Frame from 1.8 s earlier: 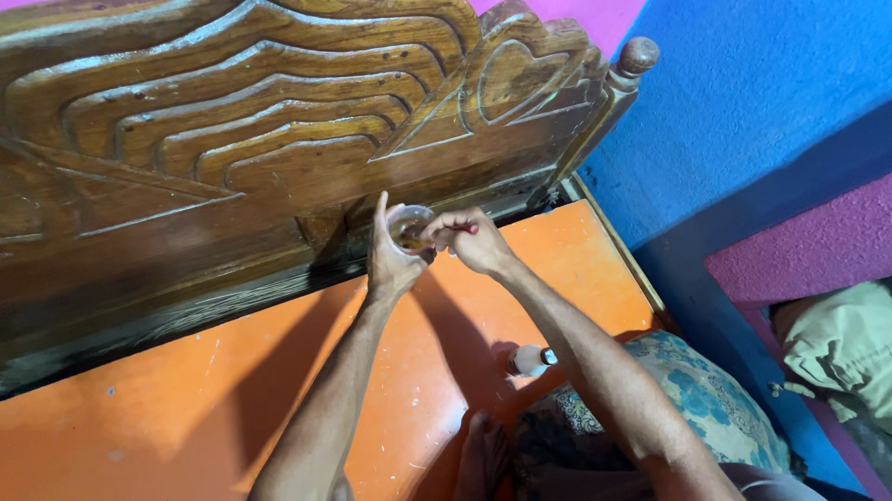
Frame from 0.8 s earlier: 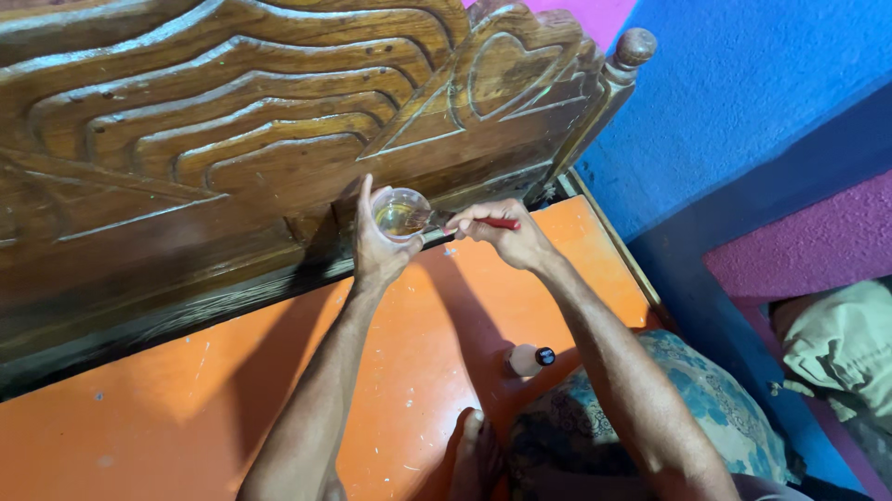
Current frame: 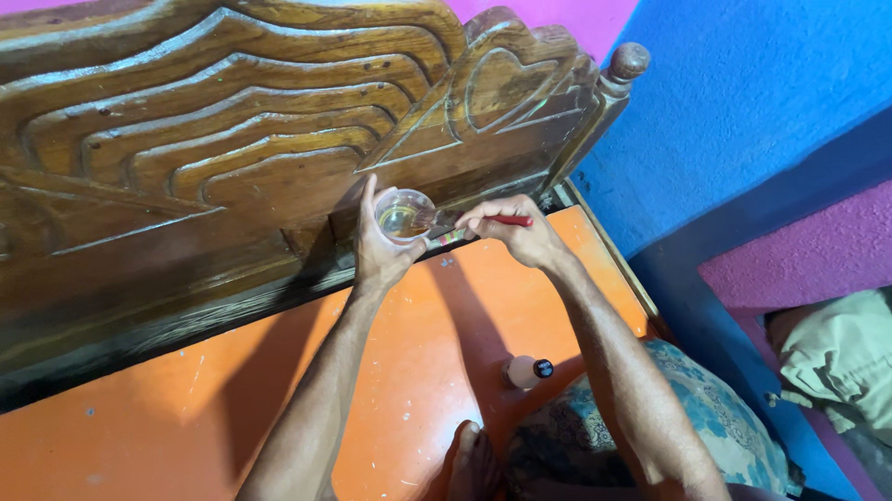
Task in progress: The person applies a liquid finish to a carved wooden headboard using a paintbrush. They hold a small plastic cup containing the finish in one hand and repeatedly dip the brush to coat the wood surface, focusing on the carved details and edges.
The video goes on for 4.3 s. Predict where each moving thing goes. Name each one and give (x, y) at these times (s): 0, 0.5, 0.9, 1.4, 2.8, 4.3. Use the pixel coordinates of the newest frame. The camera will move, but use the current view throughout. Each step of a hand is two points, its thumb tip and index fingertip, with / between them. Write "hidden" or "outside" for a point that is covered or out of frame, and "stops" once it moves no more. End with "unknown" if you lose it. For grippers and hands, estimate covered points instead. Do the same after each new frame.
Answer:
small clear plastic cup: (404, 217) (400, 210) (397, 207) (408, 201) (409, 226) (392, 232)
red-handled paintbrush: (474, 218) (470, 210) (480, 202) (485, 203) (454, 187) (419, 196)
left hand: (423, 241)/(370, 176) (420, 235)/(366, 173) (420, 232)/(363, 171) (430, 228)/(373, 164) (432, 248)/(374, 191) (415, 253)/(356, 199)
right hand: (471, 226)/(462, 225) (473, 214)/(462, 209) (488, 206)/(473, 199) (492, 203)/(479, 195) (447, 194)/(446, 171) (413, 213)/(414, 187)

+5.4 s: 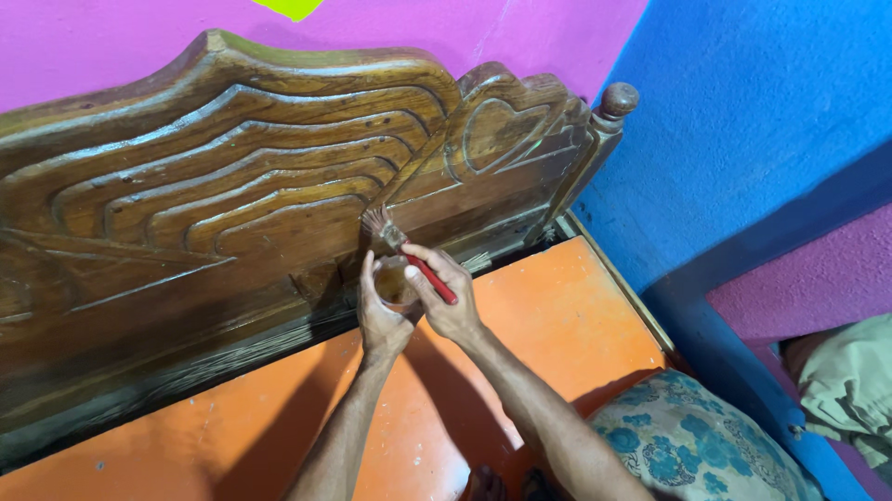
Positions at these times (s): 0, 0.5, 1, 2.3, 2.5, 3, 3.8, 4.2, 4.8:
small clear plastic cup: (394, 283) (401, 282) (406, 279) (415, 276) (412, 281) (413, 283) (424, 275) (423, 276) (430, 273)
red-handled paintbrush: (410, 255) (485, 197) (475, 225) (450, 224) (441, 244) (497, 213) (486, 185) (481, 221) (515, 126)
left hand: (426, 299)/(367, 254) (423, 303)/(368, 252) (428, 301)/(376, 248) (436, 297)/(383, 246) (432, 302)/(382, 252) (435, 303)/(383, 253) (444, 294)/(393, 244) (445, 296)/(393, 246) (447, 295)/(400, 241)
right hand: (408, 270)/(407, 247) (474, 217)/(483, 190) (464, 235)/(468, 214) (453, 233)/(449, 215) (444, 251)/(440, 237) (502, 218)/(500, 204) (491, 199)/(489, 179) (485, 225)/(481, 212) (523, 132)/(519, 112)

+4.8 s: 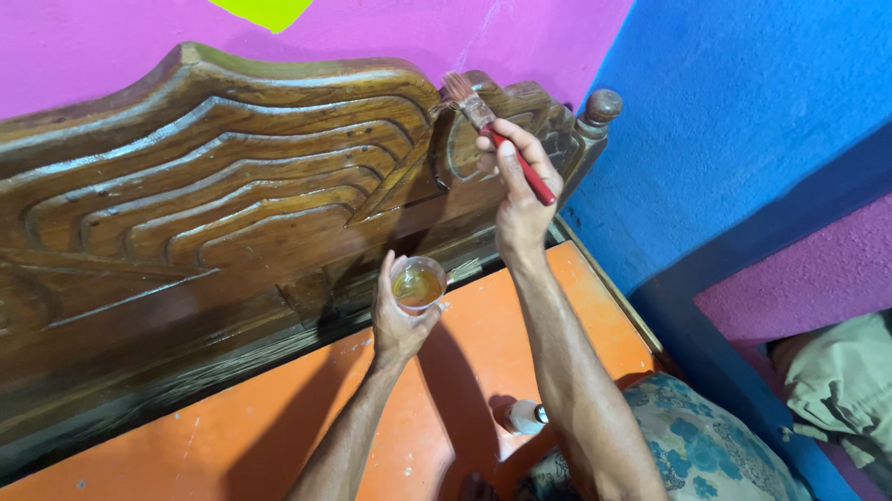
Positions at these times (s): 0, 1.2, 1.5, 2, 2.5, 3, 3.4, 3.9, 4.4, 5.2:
small clear plastic cup: (418, 284) (441, 216) (444, 209) (457, 201) (465, 194) (459, 187) (456, 195) (391, 199) (324, 214) (259, 249)
red-handled paintbrush: (498, 139) (509, 57) (523, 54) (569, 53) (517, 67) (564, 31) outside outside outside outside
left hand: (436, 306)/(387, 252) (463, 246)/(405, 171) (466, 241)/(409, 164) (479, 234)/(425, 154) (485, 226)/(432, 143) (479, 223)/(432, 136) (470, 235)/(434, 137) (410, 246)/(364, 132) (348, 258)/(285, 147) (287, 291)/(214, 186)
right hand: (505, 146)/(501, 125) (517, 56)/(490, 58) (543, 41)/(522, 45) (574, 53)/(552, 54) (524, 69)/(501, 71) (570, 36)/(547, 39) outside outside outside outside

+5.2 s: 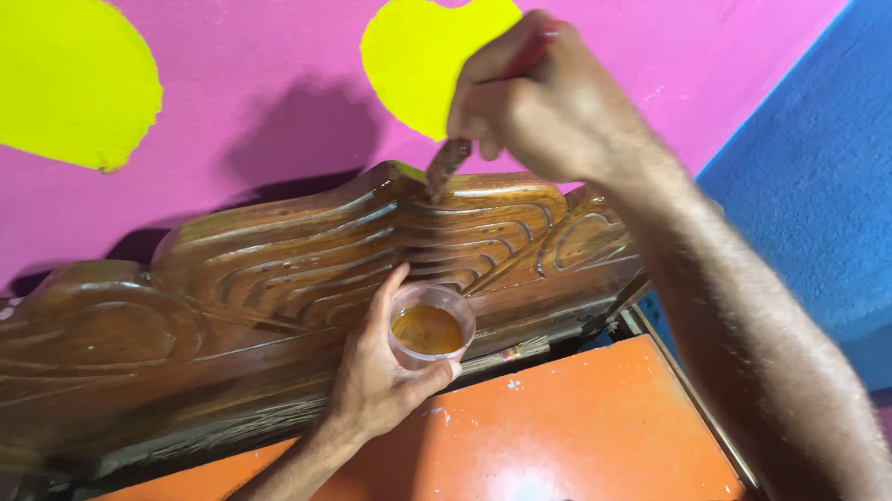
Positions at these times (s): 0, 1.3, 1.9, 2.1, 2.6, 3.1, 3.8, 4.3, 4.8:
small clear plastic cup: (431, 326) (351, 360) (302, 362) (291, 365) (271, 388) (264, 401) (257, 403) (265, 427) (242, 412)
red-handled paintbrush: (481, 111) (277, 118) (241, 122) (268, 86) (38, 179) (204, 158) (25, 216) (121, 342) (232, 315)
left hand: (451, 367)/(402, 267) (372, 402)/(318, 300) (331, 404)/(264, 306) (319, 405)/(252, 308) (298, 427)/(238, 331) (294, 439)/(226, 344) (288, 438)/(218, 350) (290, 440)/(262, 376) (275, 442)/(203, 362)
right hand: (473, 113)/(458, 130) (259, 101)/(280, 121) (223, 115)/(236, 138) (249, 87)/(261, 105) (7, 163)/(63, 192) (171, 140)/(212, 174) (29, 247)/(56, 267) (118, 370)/(111, 337) (235, 341)/(230, 331)

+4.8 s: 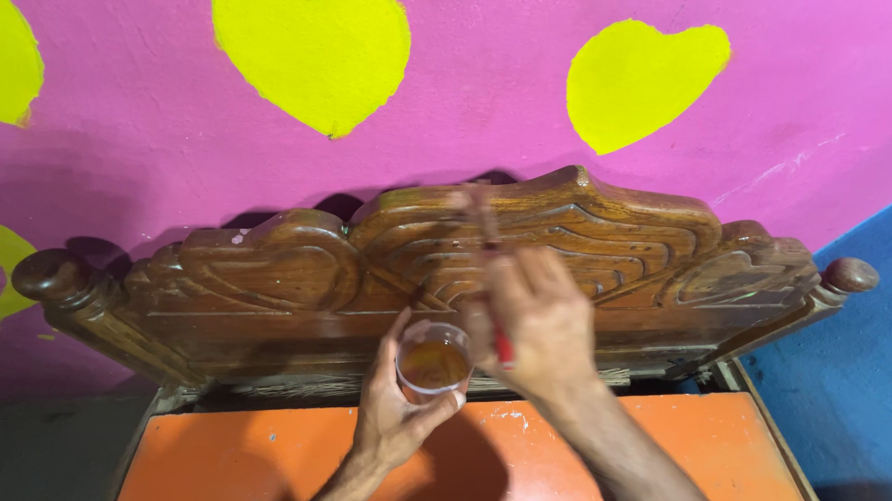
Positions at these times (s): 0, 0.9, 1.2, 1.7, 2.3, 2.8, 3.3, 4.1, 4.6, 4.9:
small clear plastic cup: (433, 360) (436, 367) (443, 368) (492, 374) (565, 382) (639, 366) (674, 353) (714, 364) (748, 370) (773, 363)
red-handled paintbrush: (492, 271) (354, 197) (390, 215) (740, 268) (734, 178) (863, 187) (791, 175) outside (886, 220) outside
left hand: (460, 394)/(405, 310) (463, 402)/(405, 317) (466, 403)/(414, 317) (517, 411)/(466, 318) (587, 423)/(539, 323) (655, 411)/(618, 307) (692, 398)/(654, 291) (732, 411)/(693, 303) (761, 416)/(730, 310) (786, 404)/(758, 302)
right hand: (487, 294)/(490, 284) (348, 213)/(354, 233) (377, 224)/(380, 234) (736, 276)/(720, 247) (763, 176)/(723, 179) (875, 173)/(844, 183) (817, 161)/(776, 171) outside/(887, 210) outside/(871, 225) outside

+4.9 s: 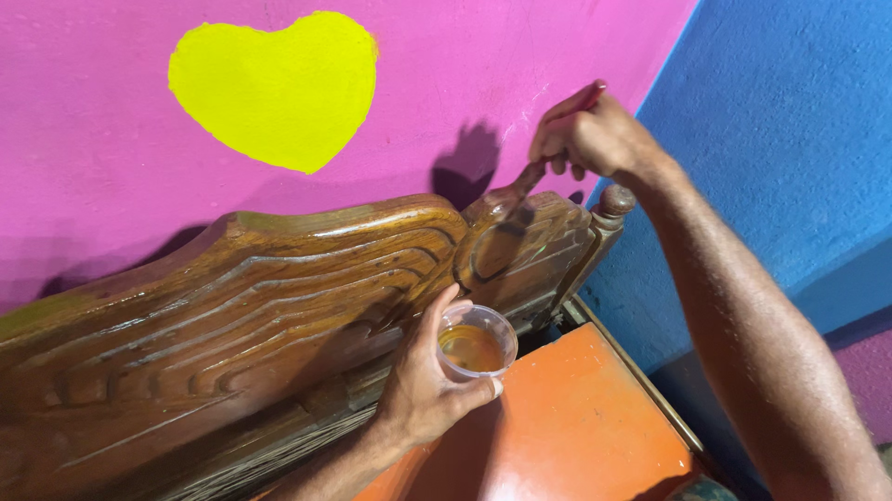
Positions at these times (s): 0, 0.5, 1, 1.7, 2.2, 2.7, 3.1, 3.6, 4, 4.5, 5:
small clear plastic cup: (474, 345) (496, 321) (514, 322) (525, 315) (538, 308) (532, 313) (549, 306) (569, 294) (570, 296) (574, 298) (583, 283)
red-handled paintbrush: (545, 156) (545, 151) (624, 156) (614, 180) (600, 171) (645, 168) (598, 162) (653, 172) (641, 173) (650, 178) (659, 189)
left hand: (491, 385)/(450, 285) (513, 361)/(470, 268) (531, 361)/(488, 270) (544, 351)/(499, 266) (558, 344)/(512, 262) (551, 349)/(506, 265) (568, 341)/(524, 258) (589, 332)/(546, 246) (589, 332)/(547, 247) (592, 336)/(551, 250) (597, 315)/(560, 236)
right hand: (552, 141)/(540, 158) (566, 134)/(545, 149) (627, 149)/(612, 159) (631, 170)/(613, 178) (612, 170)/(589, 179) (655, 164)/(637, 169) (622, 156)/(595, 162) (662, 166)/(646, 171) (661, 165)/(642, 171) (667, 174)/(646, 178) (670, 181)/(651, 186)

